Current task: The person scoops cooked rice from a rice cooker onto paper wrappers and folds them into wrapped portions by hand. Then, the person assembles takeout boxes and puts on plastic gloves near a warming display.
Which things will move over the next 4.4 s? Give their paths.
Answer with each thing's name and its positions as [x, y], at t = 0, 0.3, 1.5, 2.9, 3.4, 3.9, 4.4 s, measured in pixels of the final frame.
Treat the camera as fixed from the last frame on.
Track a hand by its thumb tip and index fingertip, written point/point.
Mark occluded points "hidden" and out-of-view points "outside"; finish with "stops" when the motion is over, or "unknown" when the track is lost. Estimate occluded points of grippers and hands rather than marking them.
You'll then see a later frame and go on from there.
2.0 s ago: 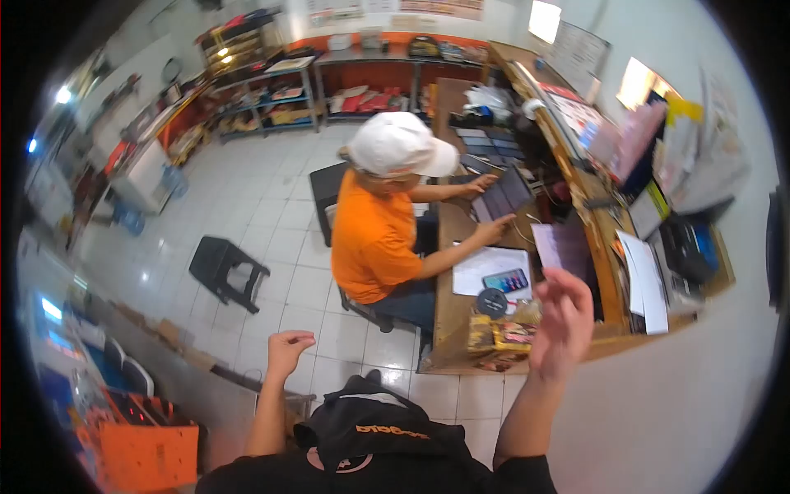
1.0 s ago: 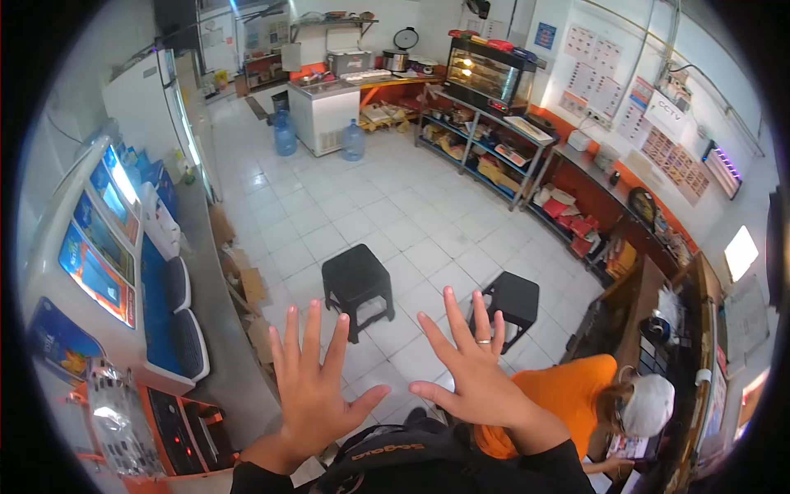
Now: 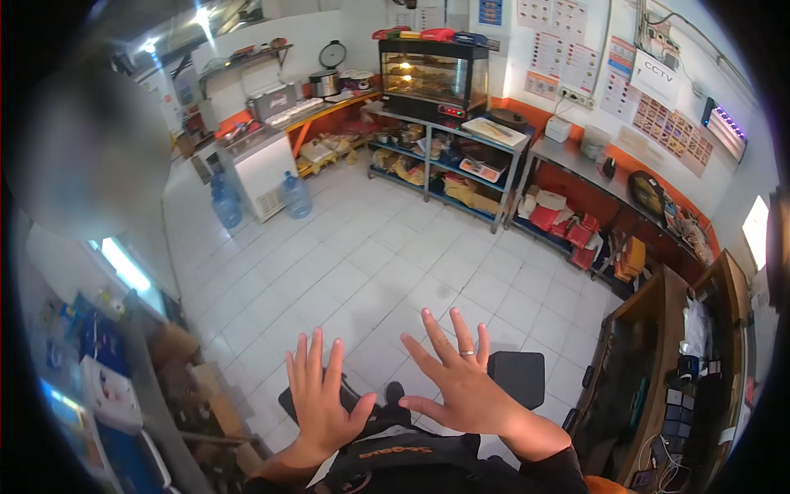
blue plastic rice scoop: hidden hidden hidden [344, 90] [344, 90] [345, 85] [321, 74]
left hand: [376, 393]/[338, 345] [367, 242]/[350, 207] [328, 140]/[327, 148] [315, 98]/[313, 100] [325, 92]/[322, 94] [326, 89]/[323, 92] [314, 72]/[311, 72]
right hand: [405, 405]/[409, 343] [383, 247]/[394, 208] [331, 128]/[328, 134] [324, 84]/[324, 87] [345, 87]/[346, 88] [346, 87]/[348, 87] [324, 73]/[323, 72]

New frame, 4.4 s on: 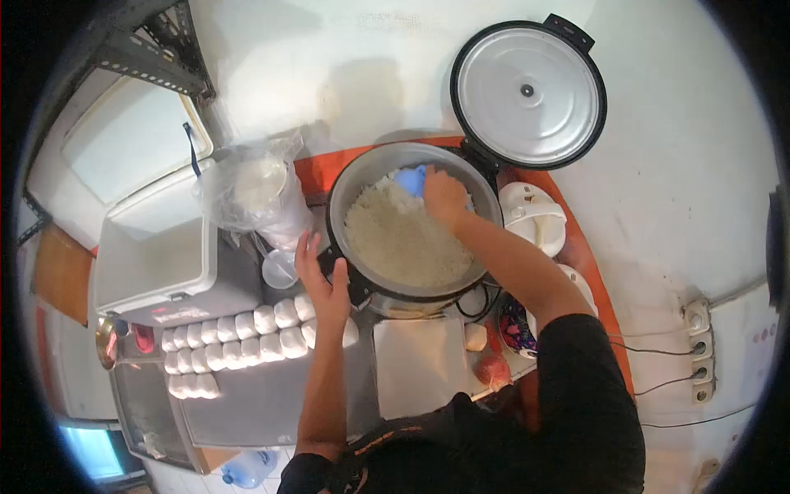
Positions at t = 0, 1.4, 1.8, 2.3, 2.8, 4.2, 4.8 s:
blue plastic rice scoop: [413, 182] [443, 361] [423, 372] [476, 325] [475, 299] stops
left hand: [339, 259]/[319, 236] [399, 390]/[393, 344] [399, 392]/[391, 346] [411, 355]/[402, 336] [417, 379]/[418, 373] [426, 383]/[423, 370] [402, 366]/[401, 365]
right hand: [430, 192]/[430, 178] [451, 377]/[451, 350] [444, 390]/[428, 375] [491, 342]/[487, 318] [435, 367]/[419, 351] [434, 379]/[431, 370] [438, 361]/[437, 357]

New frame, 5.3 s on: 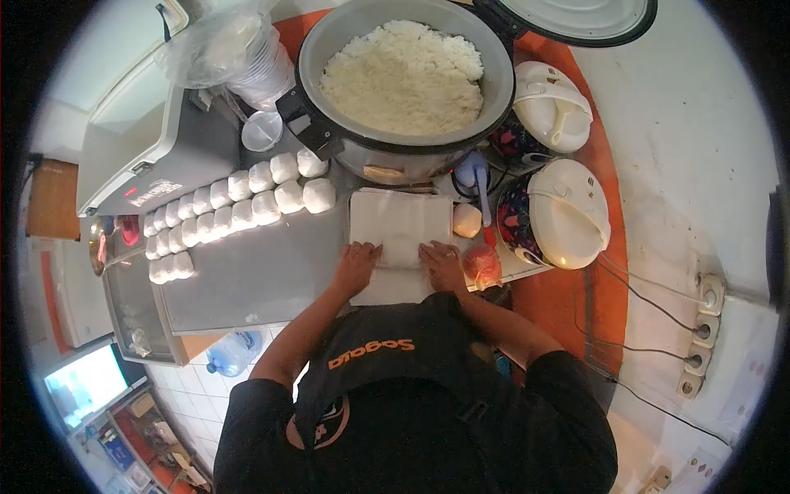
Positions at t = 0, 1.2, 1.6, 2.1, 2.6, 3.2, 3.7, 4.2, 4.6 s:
blue plastic rice scoop: [474, 177] [474, 177] [474, 177] [476, 180] [493, 184] [396, 29] [352, 92] [372, 88] [438, 193]
white paper rice wrapper: [400, 252] [357, 246] [289, 241] [198, 257] stops
left hand: [374, 265]/[379, 256] [350, 261]/[351, 244] [281, 254]/[284, 242] [193, 258]/[195, 266] [221, 266]/[211, 271] [295, 96]/[272, 79] [298, 86]/[282, 76] [288, 94]/[274, 80] [367, 239]/[359, 197]
right hand: [430, 263]/[424, 251] [346, 252]/[349, 228] [308, 233]/[308, 224] [469, 192]/[490, 183] [486, 201]/[502, 194] [418, 30]/[418, 17] [379, 89]/[376, 85] [378, 99]/[380, 103] [440, 214]/[434, 213]

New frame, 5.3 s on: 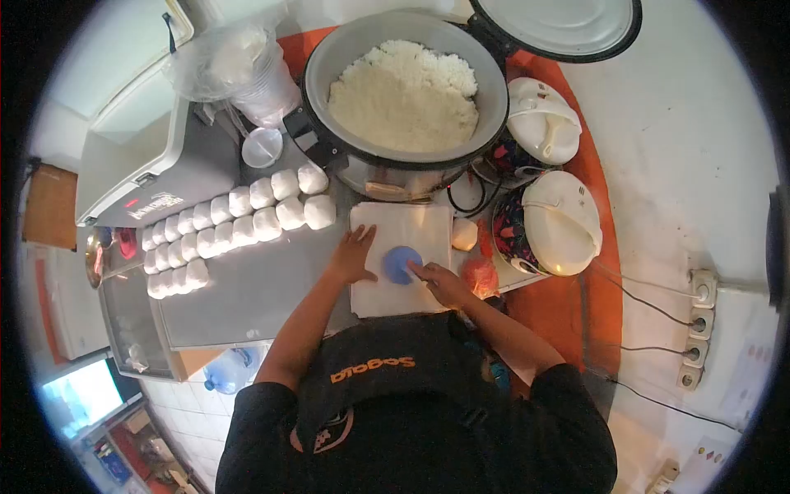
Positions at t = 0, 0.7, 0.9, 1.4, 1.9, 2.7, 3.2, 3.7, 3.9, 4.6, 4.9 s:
blue plastic rice scoop: [402, 264] [469, 189] [469, 195] stops
white paper rice wrapper: [400, 259] [403, 258] [399, 265] [397, 288] [404, 272] [397, 264] [400, 263] [390, 269] [384, 263] [284, 260] [214, 269]
left hand: [374, 271]/[372, 227] [396, 234]/[390, 231] [390, 278]/[392, 272] [374, 294]/[368, 295] [405, 273]/[397, 264] [380, 261]/[380, 255] [372, 268]/[377, 261] [372, 282]/[378, 267] [375, 285]/[375, 269] [278, 267]/[281, 261] [211, 267]/[212, 275]
right hand: [428, 285]/[411, 260] [462, 210]/[462, 191] [411, 271]/[397, 242] [421, 296]/[407, 272] [410, 280]/[406, 265] [418, 259]/[419, 254] [426, 266]/[423, 258] [392, 260]/[415, 250] [374, 272]/[395, 248] [355, 235]/[359, 222] [469, 216]/[478, 208]

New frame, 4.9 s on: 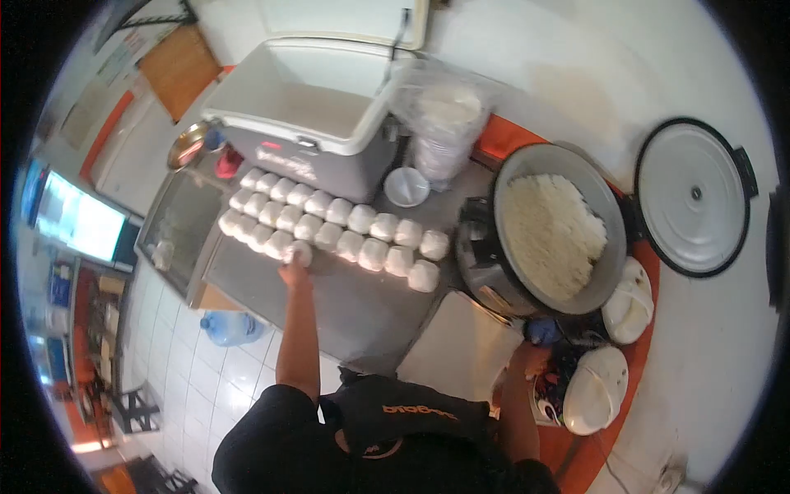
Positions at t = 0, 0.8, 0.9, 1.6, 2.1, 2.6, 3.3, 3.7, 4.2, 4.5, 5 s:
blue plastic rice scoop: [541, 332] [596, 251] [582, 229] [533, 274] [519, 265] [557, 228] [464, 355] [487, 351] [538, 326] stops
left hand: [298, 250]/[291, 255] [445, 250]/[434, 226] [477, 224]/[465, 197] [484, 207]/[488, 199] [486, 206]/[487, 200] [463, 237]/[454, 218] [430, 366]/[459, 320] [447, 327]/[464, 311] [475, 327]/[481, 318] [462, 349]/[470, 345] [432, 332]/[433, 322]
right hand: [531, 349]/[542, 346] [614, 277]/[622, 252] [603, 243]/[607, 225] [561, 285]/[546, 272] [547, 269]/[535, 257] [559, 249]/[558, 248] [467, 382]/[473, 357] [494, 383]/[506, 353] [537, 344]/[551, 329] [504, 345]/[510, 325] [465, 389]/[467, 362]

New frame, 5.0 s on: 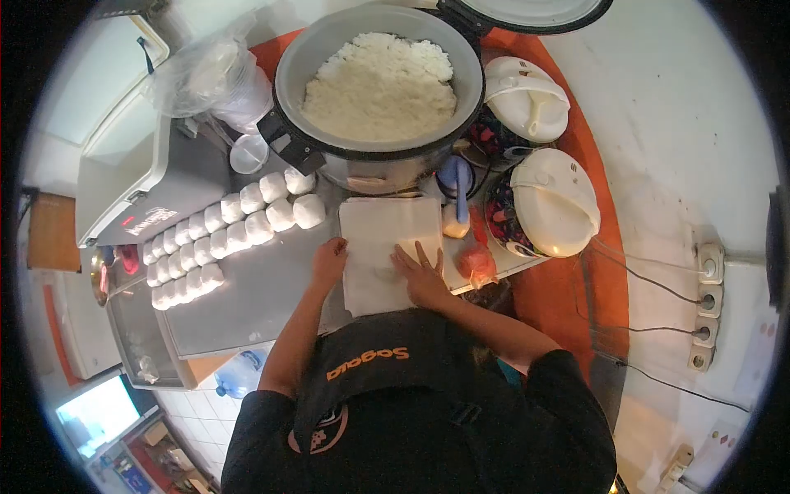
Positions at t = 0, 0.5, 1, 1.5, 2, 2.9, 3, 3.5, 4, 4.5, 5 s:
blue plastic rice scoop: [457, 179] [457, 179] [457, 179] [457, 179] [457, 179] [457, 179] [457, 179] [457, 179] [457, 182] [469, 188] [417, 30]
white paper rice wrapper: [388, 264] [387, 279] [395, 259] [389, 256] [391, 263] [382, 255] [379, 250] [310, 245] [221, 275] stops
left hand: [349, 253]/[344, 244] [356, 267]/[360, 271] [382, 262]/[376, 258] [369, 253]/[367, 249] [366, 274]/[371, 261] [369, 268]/[370, 255] [368, 270]/[369, 257] [317, 257]/[315, 244] [222, 274]/[226, 277] [238, 289]/[233, 293] [277, 154]/[255, 140]
right hand: [415, 283]/[396, 257] [401, 287]/[397, 265] [410, 258]/[412, 254] [411, 249]/[412, 242] [418, 271]/[412, 255] [377, 256]/[402, 238] [372, 259]/[392, 236] [309, 242]/[325, 218] [460, 205]/[478, 201] [469, 210]/[472, 214] [442, 33]/[438, 6]

